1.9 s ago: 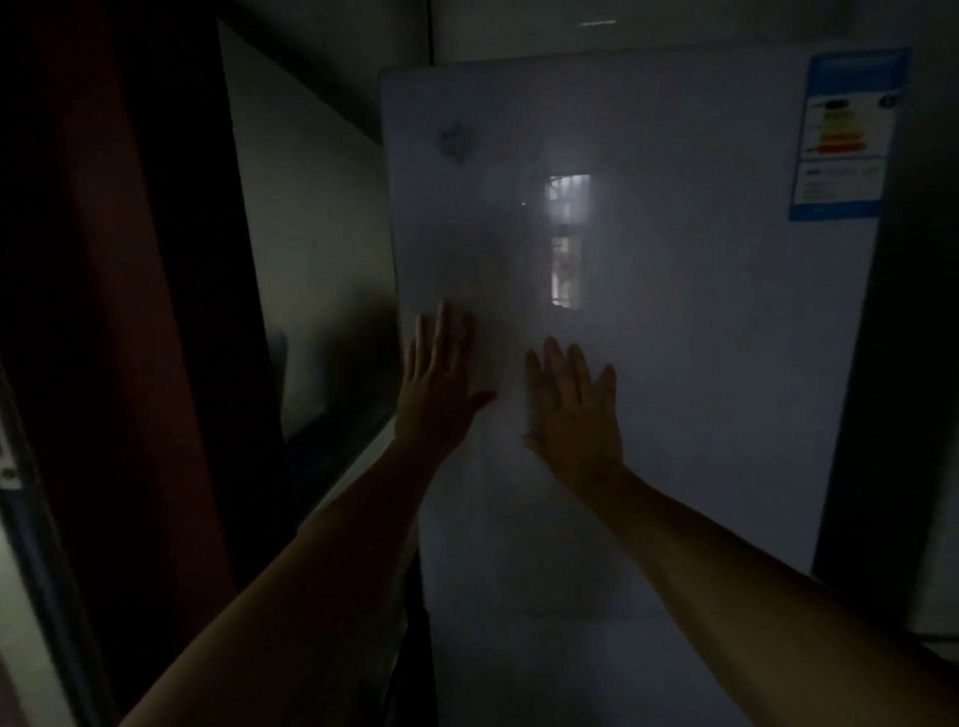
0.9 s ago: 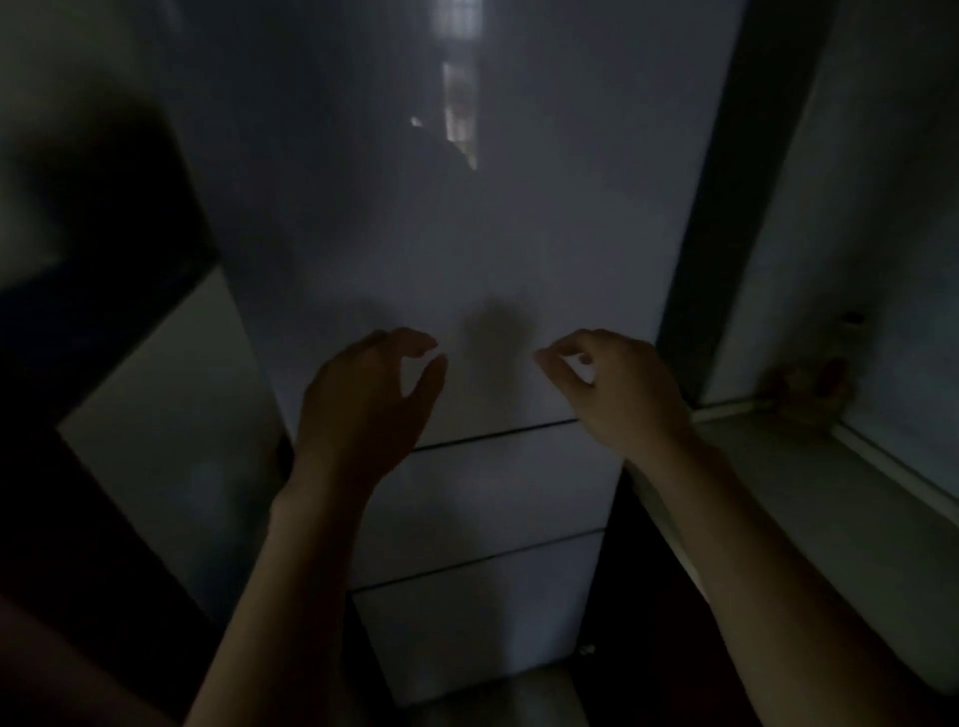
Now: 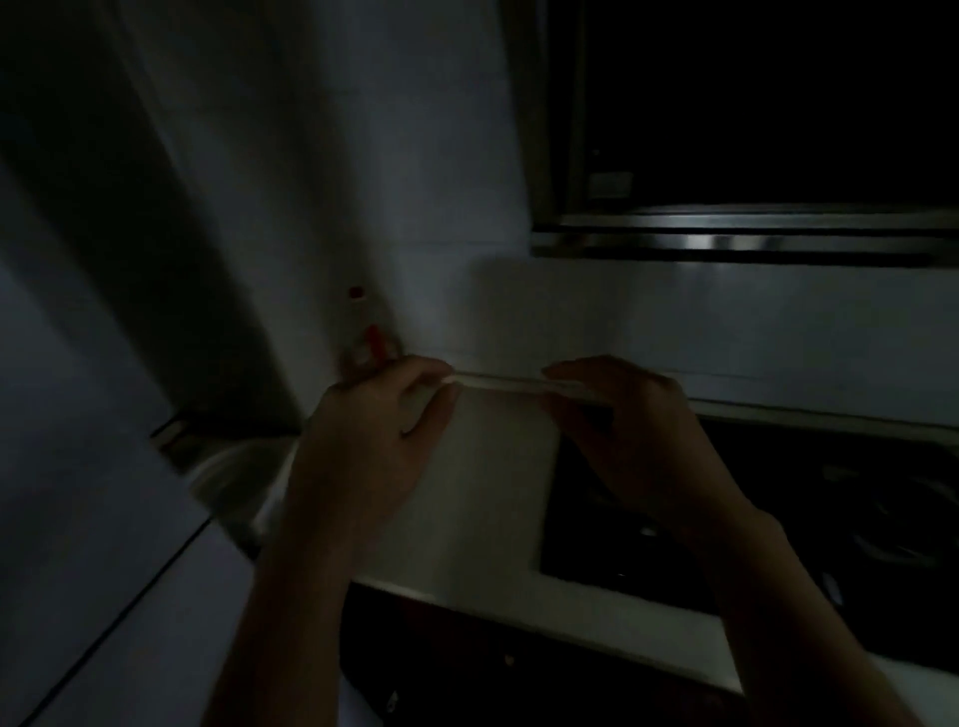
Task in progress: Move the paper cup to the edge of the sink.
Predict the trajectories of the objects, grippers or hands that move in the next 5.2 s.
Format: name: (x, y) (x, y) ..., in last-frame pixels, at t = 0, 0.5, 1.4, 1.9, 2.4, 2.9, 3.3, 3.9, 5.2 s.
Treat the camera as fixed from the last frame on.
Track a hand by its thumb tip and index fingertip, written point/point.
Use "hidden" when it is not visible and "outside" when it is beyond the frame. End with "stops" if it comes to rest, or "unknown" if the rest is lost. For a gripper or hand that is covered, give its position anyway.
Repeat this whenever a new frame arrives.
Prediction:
left hand: (452, 384)/(450, 374) (785, 538)/(784, 525) outside outside outside outside outside outside outside
right hand: (547, 397)/(544, 374) outside outside unknown

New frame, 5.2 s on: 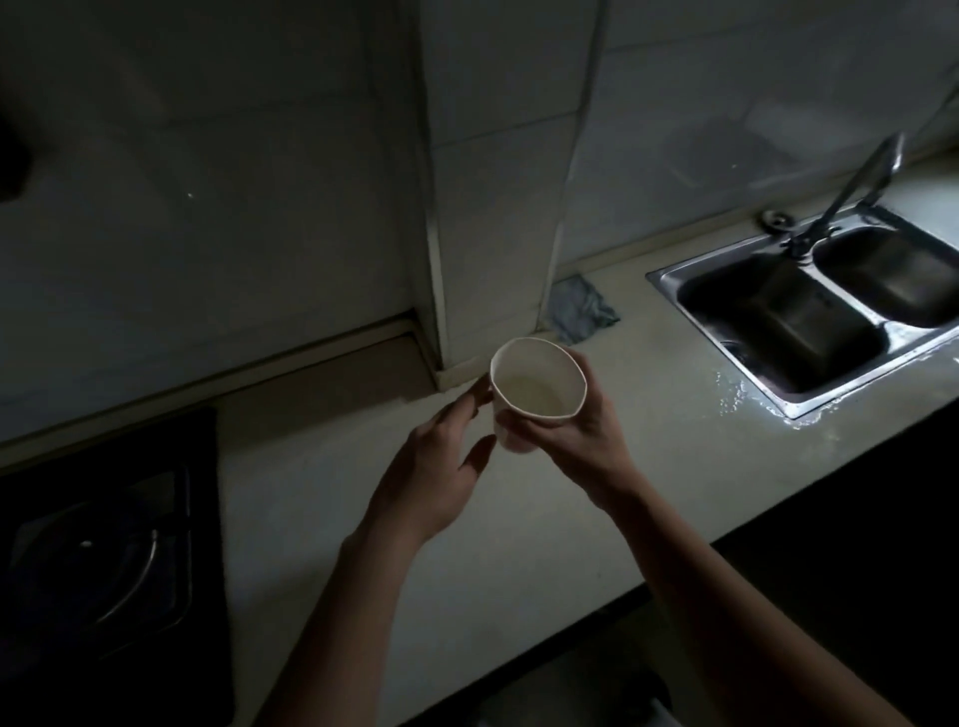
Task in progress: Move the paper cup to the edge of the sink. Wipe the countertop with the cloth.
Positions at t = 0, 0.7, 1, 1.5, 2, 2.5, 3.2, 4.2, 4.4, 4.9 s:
red and white paper cup: (533, 391) (812, 382) (826, 341) (768, 286) (704, 264) (666, 264) stops
left hand: (494, 435)/(492, 375) (802, 415)/(785, 370) (810, 365)/(793, 328) (755, 309)/(740, 279) (698, 280)/(682, 258) (665, 281)/(648, 259) (646, 288)/(630, 269) (554, 303)/(540, 284) (559, 308)/(541, 290) (591, 308)/(579, 293)
right hand: (505, 417)/(538, 355) (823, 404)/(834, 344) (840, 356)/(844, 304) (783, 295)/(783, 252) (729, 264)/(710, 236) (684, 268)/(676, 238) (685, 285)/(690, 259) (588, 288)/(581, 270) (584, 287)/(585, 278) (603, 288)/(601, 284)

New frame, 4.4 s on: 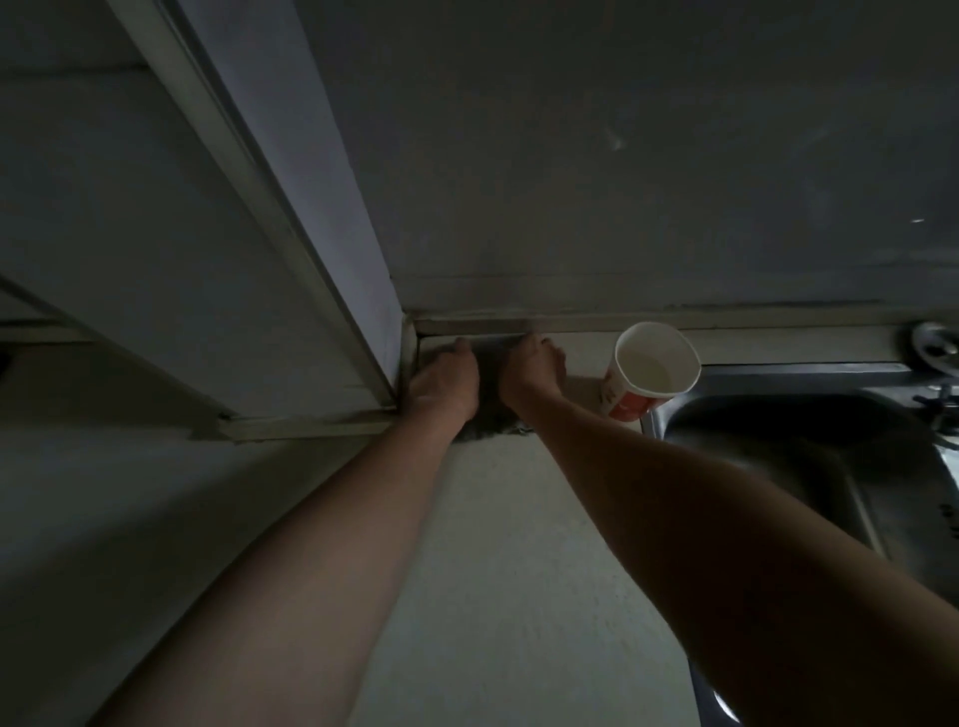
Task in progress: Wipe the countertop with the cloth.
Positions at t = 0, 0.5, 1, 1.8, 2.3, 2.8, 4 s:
gray-blue cloth: (489, 387) (500, 411) (512, 477) outside outside outside outside
left hand: (460, 379)/(455, 341) (484, 407)/(476, 376) (463, 459)/(471, 445) outside outside outside outside
right hand: (513, 360)/(529, 344) (513, 383)/(519, 373) (562, 459)/(559, 443) outside outside outside outside

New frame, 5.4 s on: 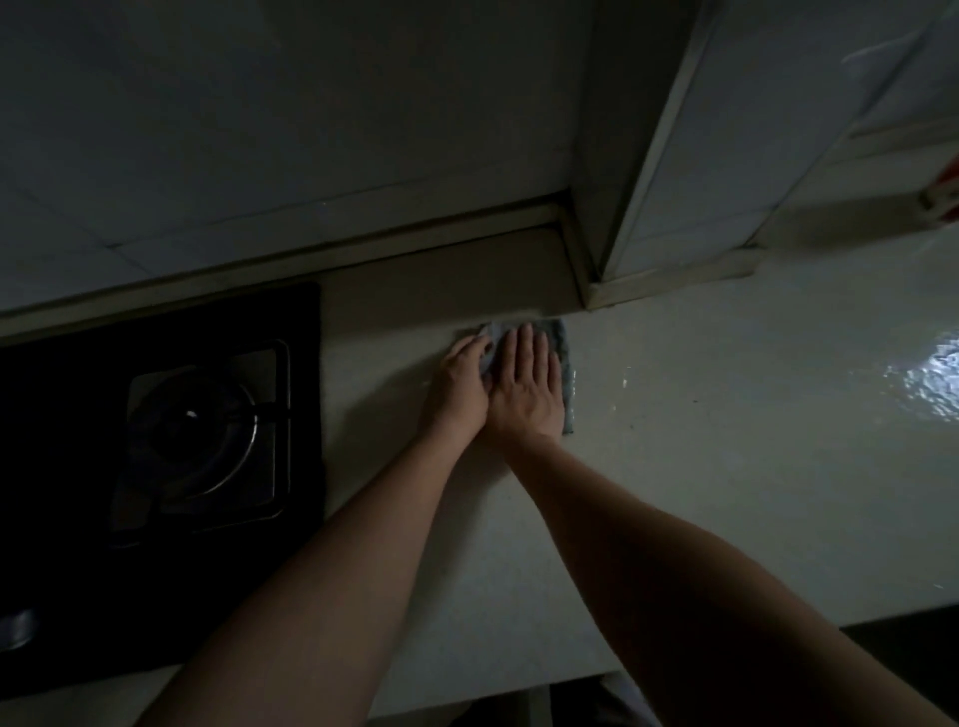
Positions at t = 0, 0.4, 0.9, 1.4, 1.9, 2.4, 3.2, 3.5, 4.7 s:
gray-blue cloth: (520, 367) (443, 390) (446, 361) (554, 341) (544, 394) (426, 471) (663, 428) (625, 459) (576, 349)
left hand: (478, 365)/(482, 333) (379, 410)/(378, 361) (420, 366)/(402, 347) (520, 329)/(509, 302) (513, 397)/(499, 360) (392, 473)/(378, 430) (644, 431)/(625, 401) (608, 460)/(581, 426) (558, 344)/(543, 310)
right hand: (479, 376)/(517, 329) (416, 421)/(421, 360) (411, 367)/(405, 327) (517, 337)/(528, 295) (501, 403)/(514, 351) (394, 482)/(397, 431) (642, 433)/(647, 381) (598, 464)/(601, 409) (554, 356)/(560, 311)

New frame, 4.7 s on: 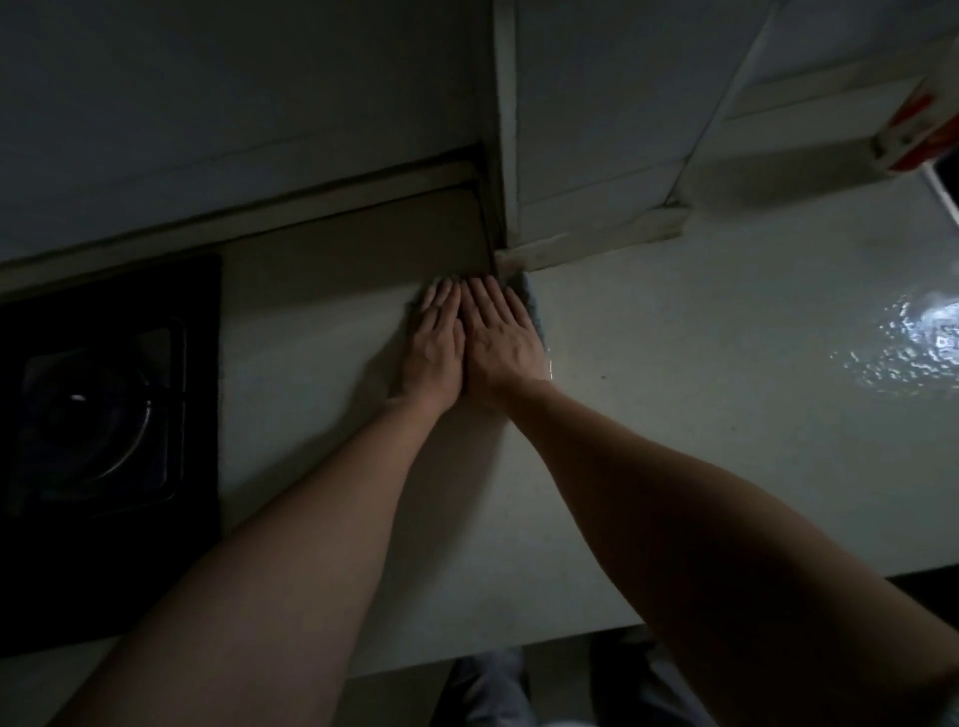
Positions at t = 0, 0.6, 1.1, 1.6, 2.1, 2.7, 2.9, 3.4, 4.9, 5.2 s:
gray-blue cloth: (481, 322) (558, 307) (618, 316) (480, 407) (602, 430) (657, 427) (571, 417) (576, 314) (537, 447) (620, 472)
left hand: (458, 317)/(446, 280) (540, 311)/(516, 286) (588, 309)/(573, 277) (446, 407)/(437, 368) (578, 436)/(553, 397) (637, 425)/(616, 381) (551, 424)/(535, 389) (558, 312)/(534, 290) (516, 454)/(497, 417) (615, 494)/(572, 426)
right hand: (454, 330)/(465, 281) (541, 328)/(533, 276) (592, 322)/(603, 268) (452, 423)/(463, 367) (580, 446)/(579, 387) (626, 433)/(642, 373) (552, 435)/(559, 375) (557, 329)/(554, 279) (515, 470)/(520, 407) (597, 493)/(593, 426)

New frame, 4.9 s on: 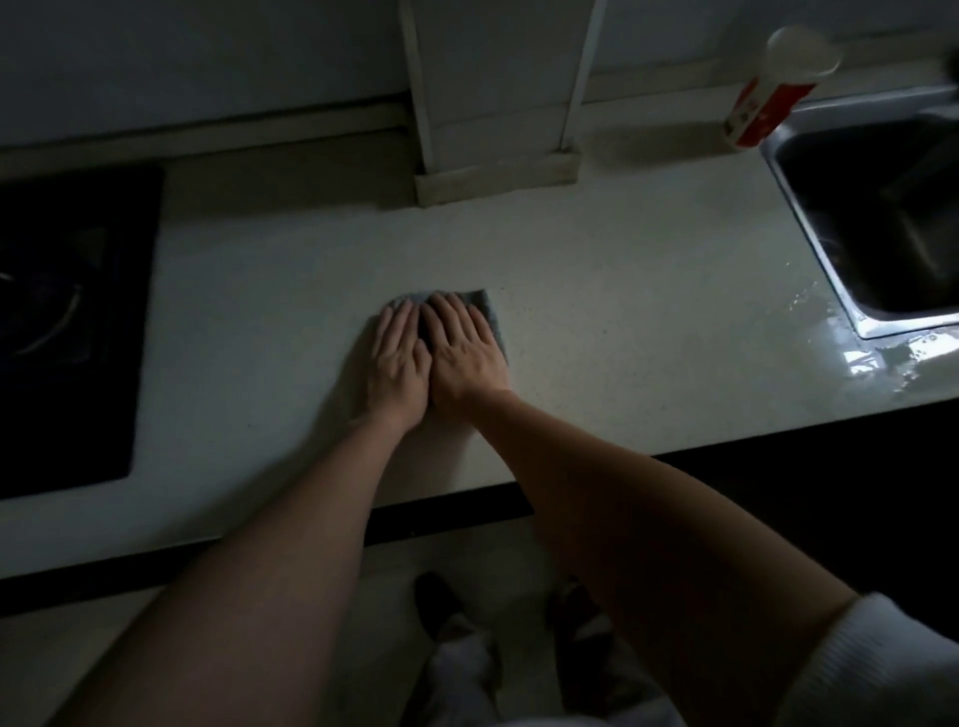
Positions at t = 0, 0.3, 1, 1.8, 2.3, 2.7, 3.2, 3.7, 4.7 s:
gray-blue cloth: (441, 339) (506, 353) (755, 263) (618, 306) (575, 222) (627, 198) (771, 205) (667, 205) (761, 187)
left hand: (420, 339)/(410, 317) (495, 359)/(470, 318) (760, 265)/(715, 238) (612, 311)/(575, 280) (581, 228)/(535, 216) (625, 203)/(594, 186) (773, 202)/(744, 181) (652, 210)/(633, 189) (752, 184)/(740, 169)
right hand: (419, 354)/(427, 303) (486, 370)/(487, 318) (747, 275)/(739, 235) (598, 325)/(596, 274) (559, 242)/(545, 203) (615, 210)/(603, 176) (755, 223)/(764, 179) (652, 208)/(643, 178) (748, 197)/(760, 159)

